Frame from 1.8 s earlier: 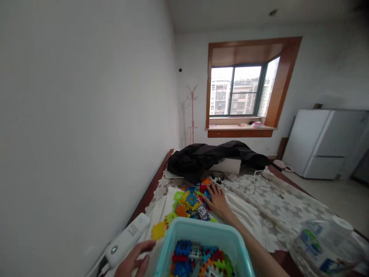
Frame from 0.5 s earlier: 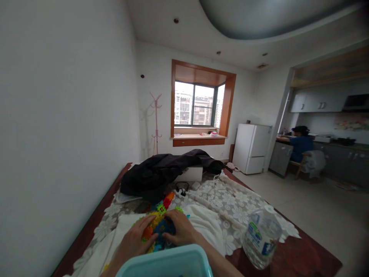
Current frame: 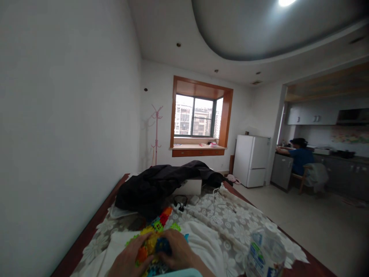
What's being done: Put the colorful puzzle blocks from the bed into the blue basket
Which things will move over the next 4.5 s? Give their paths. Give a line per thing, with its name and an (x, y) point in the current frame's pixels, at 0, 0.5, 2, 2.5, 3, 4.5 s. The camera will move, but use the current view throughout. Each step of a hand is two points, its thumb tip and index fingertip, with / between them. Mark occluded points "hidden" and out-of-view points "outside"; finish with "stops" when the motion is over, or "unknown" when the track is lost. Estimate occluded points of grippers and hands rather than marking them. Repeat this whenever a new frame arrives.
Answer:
right hand: (161, 260)/(157, 237) (167, 240)/(168, 230) (156, 257)/(153, 238) (157, 261)/(154, 239) (155, 265)/(154, 247) (171, 229)/(175, 226)

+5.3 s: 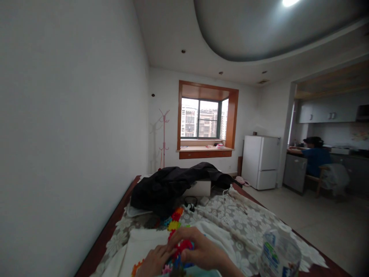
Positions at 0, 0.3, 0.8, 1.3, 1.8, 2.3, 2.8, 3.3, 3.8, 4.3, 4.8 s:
handful of red and teal puzzle blocks: hidden (164, 256) (143, 230) hidden hidden hidden hidden hidden hidden hidden hidden
handful of blue and red puzzle blocks: (184, 251) (188, 249) (184, 251) (186, 248) (188, 251) (183, 248) (187, 237) (186, 276) outside hidden hidden
handful of yellow, green and orange puzzle blocks: hidden hidden (162, 267) (162, 267) (162, 267) (169, 262) (171, 263) (166, 265) (140, 246) outside outside
handful of red and orange puzzle blocks: hidden hidden (174, 244) (174, 244) (174, 244) (174, 244) (174, 244) (174, 244) (174, 244) (177, 254) (180, 263)
left hand: (176, 270)/(177, 253) (169, 268)/(171, 252) (150, 230)/(145, 220) outside/(181, 258) (160, 249)/(158, 252) (167, 260)/(160, 261) (161, 272)/(162, 266) (165, 268)/(163, 267) (148, 228)/(144, 239) outside (171, 243)/(168, 228)
right hand: (182, 254)/(168, 252) (186, 231)/(185, 228) (181, 255)/(181, 238) (179, 258)/(183, 231) (183, 251)/(181, 239) (182, 259)/(179, 235) (185, 237)/(187, 225) (193, 273)/(175, 252) (176, 235)/(177, 220) unknown

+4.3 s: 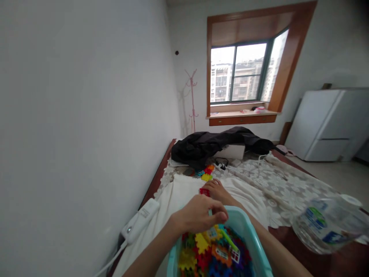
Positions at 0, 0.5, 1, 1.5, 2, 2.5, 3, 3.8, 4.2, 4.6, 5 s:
handful of red and orange puzzle blocks: (206, 193) (209, 199) (205, 202) (210, 200) (212, 197) (215, 194) (216, 195) (223, 194) (219, 202) hidden hidden
handful of blue and gray puzzle blocks: hidden hidden (201, 184) (203, 193) (202, 194) (202, 194) (204, 197) (192, 191) (196, 213) hidden hidden
left hand: (227, 217)/(225, 221) (202, 186)/(198, 176) (202, 193)/(202, 181) (204, 194)/(204, 187) (206, 201)/(207, 186) (206, 199)/(209, 188) (209, 202)/(210, 194) (193, 174)/(195, 186) (200, 179)/(197, 194) (197, 176)/(193, 173) (201, 176)/(197, 175)

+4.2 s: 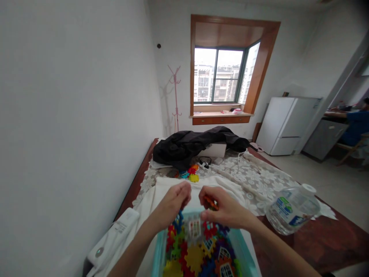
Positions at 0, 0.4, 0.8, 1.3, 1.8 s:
handful of teal, yellow and orange puzzle blocks: (191, 173) (189, 174) (188, 174) (188, 171) (197, 198)
left hand: (187, 184)/(184, 200) (182, 178)/(179, 175) (187, 178)/(182, 177) (187, 174)/(187, 168) (199, 202)/(199, 186)
right hand: (201, 214)/(203, 207) (191, 178)/(191, 173) (188, 181)/(188, 169) (188, 174)/(188, 168) (200, 202)/(195, 184)

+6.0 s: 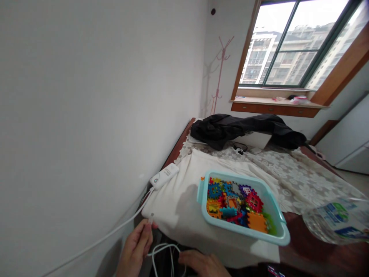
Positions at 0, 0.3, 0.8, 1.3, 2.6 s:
white charging cable: (161, 250) (149, 243) (145, 235) (147, 233) (148, 230)
left hand: (151, 225)/(153, 231) (146, 216)/(146, 213) (139, 199)/(143, 196) (148, 191)/(150, 190) (153, 190)/(153, 191)
right hand: outside/(173, 266) (168, 214)/(164, 204) (154, 193)/(150, 180) (157, 197)/(152, 182) (155, 196)/(153, 180)

